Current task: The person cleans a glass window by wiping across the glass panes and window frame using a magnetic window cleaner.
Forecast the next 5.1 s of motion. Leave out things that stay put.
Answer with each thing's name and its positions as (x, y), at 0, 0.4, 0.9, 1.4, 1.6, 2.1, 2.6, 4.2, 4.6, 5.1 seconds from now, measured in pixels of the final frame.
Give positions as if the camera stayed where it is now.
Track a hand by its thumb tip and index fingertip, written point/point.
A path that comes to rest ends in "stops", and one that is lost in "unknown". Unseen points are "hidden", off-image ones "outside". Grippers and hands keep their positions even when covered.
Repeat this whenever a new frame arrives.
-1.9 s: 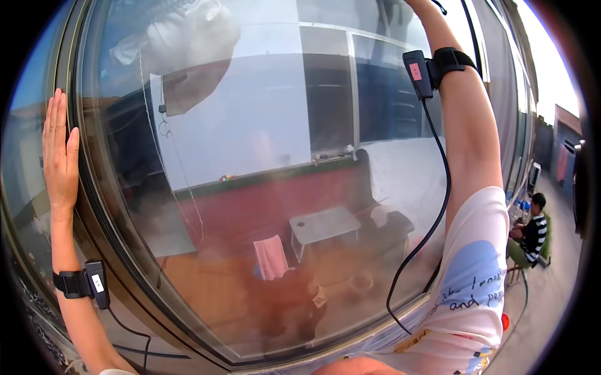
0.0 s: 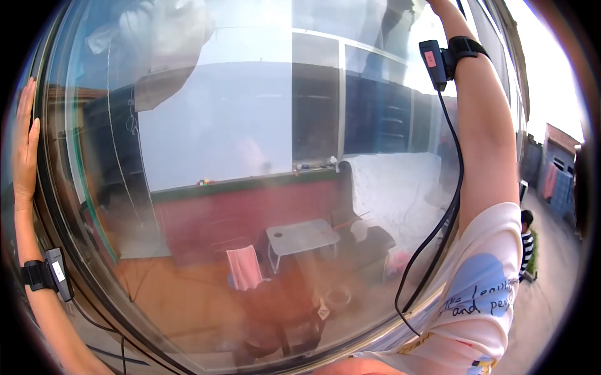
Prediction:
yellow cleaning cloth with black trim: hidden (470, 30) (464, 180) (428, 242) (452, 108) (446, 67) (396, 281) hidden (349, 279) (330, 43)

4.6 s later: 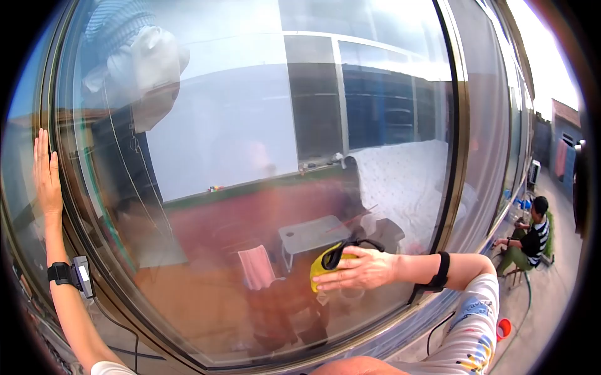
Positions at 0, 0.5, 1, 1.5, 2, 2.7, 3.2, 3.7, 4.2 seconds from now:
yellow cleaning cloth with black trim: (331, 266) (258, 53) (209, 72) (204, 240) (185, 27) (264, 232) (303, 303) (272, 48) outside
left hand: (50, 154)/(45, 130) (51, 154)/(44, 132) (55, 151)/(47, 129) (68, 151)/(59, 126) (63, 153)/(57, 128) (59, 155)/(56, 128) unknown
right hand: (352, 283)/(322, 286) (268, 96)/(234, 82) (217, 115)/(187, 99) (230, 267)/(195, 268) (181, 42)/(176, 16) outside (319, 307)/(292, 311) (261, 82)/(248, 54) outside

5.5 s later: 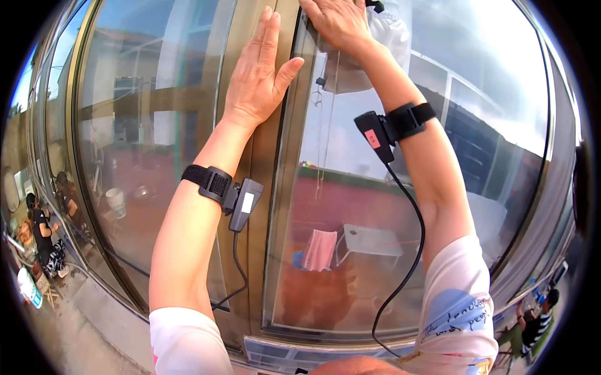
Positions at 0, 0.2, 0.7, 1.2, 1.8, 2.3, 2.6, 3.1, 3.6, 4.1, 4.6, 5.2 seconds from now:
yellow cleaning cloth with black trim: (356, 44) (321, 55) (283, 280) (267, 299) (219, 190) (286, 40) (266, 194) (271, 260) (273, 269) (275, 276) (329, 114) (283, 246)
left hand: (308, 64)/(284, 14) (283, 58)/(264, 16) (288, 264)/(278, 227) (218, 285)/(210, 269) (218, 185)/(213, 173) (282, 54)/(297, 29) (262, 223)/(276, 196) (286, 279)/(280, 260) unknown
right hand: (307, 2)/outside (295, 87)/(299, 53) (290, 302)/(275, 293) (278, 291)/(270, 279) (337, 312)/(328, 307) (367, 353)/(363, 351) (352, 352)/(349, 350) (351, 360)/(346, 358) unknown

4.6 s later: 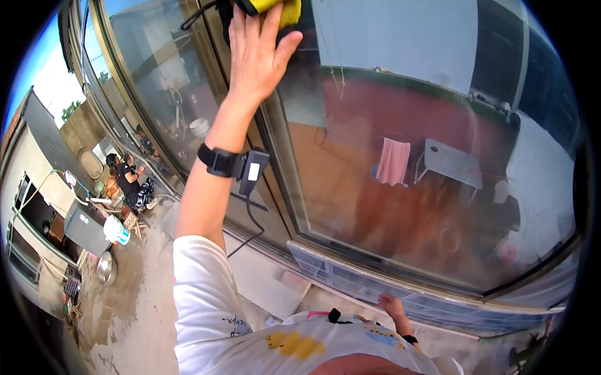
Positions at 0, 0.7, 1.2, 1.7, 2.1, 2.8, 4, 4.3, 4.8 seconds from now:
yellow cleaning cloth with black trim: (268, 8) (290, 147) (310, 162) (319, 190) (323, 207) hidden hidden (500, 35) (412, 241)
left hand: (298, 44)/(281, 8) (318, 181)/(312, 152) (320, 187)/(314, 172) unknown
right hand: (379, 300)/(379, 297) (383, 309)/(384, 306) (380, 318)/(379, 319) unknown

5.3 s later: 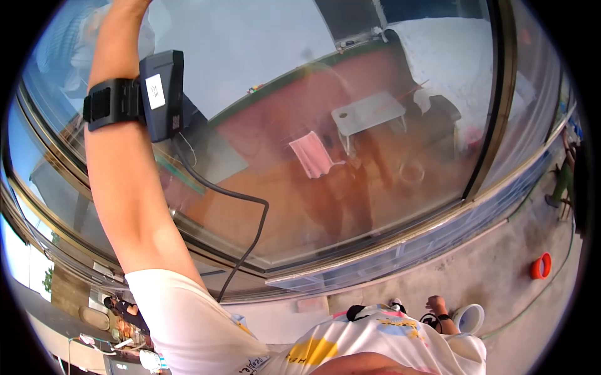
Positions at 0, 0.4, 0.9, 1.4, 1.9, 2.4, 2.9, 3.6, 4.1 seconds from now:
yellow cleaning cloth with black trim: (368, 201) (403, 178) (386, 147) outside (437, 192) (440, 165) (462, 127) (487, 66) (488, 21)

